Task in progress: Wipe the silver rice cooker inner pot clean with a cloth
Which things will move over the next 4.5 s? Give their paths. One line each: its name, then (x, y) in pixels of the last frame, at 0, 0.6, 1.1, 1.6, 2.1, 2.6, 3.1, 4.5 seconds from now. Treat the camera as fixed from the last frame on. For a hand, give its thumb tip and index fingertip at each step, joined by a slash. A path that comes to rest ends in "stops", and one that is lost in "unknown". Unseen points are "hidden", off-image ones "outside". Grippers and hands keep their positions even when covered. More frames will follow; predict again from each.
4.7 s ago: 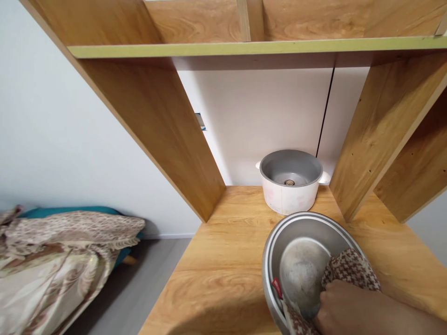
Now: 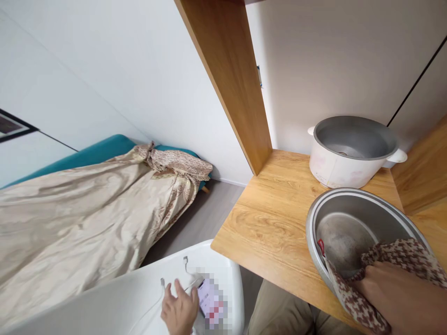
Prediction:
left hand: (193, 284)/(180, 280) (202, 295)/(197, 286) (209, 312)/(204, 301) (215, 302)/(207, 294) (218, 301)/(212, 291) (217, 305)/(206, 297) (215, 312)/(198, 303) (219, 319)/(195, 310)

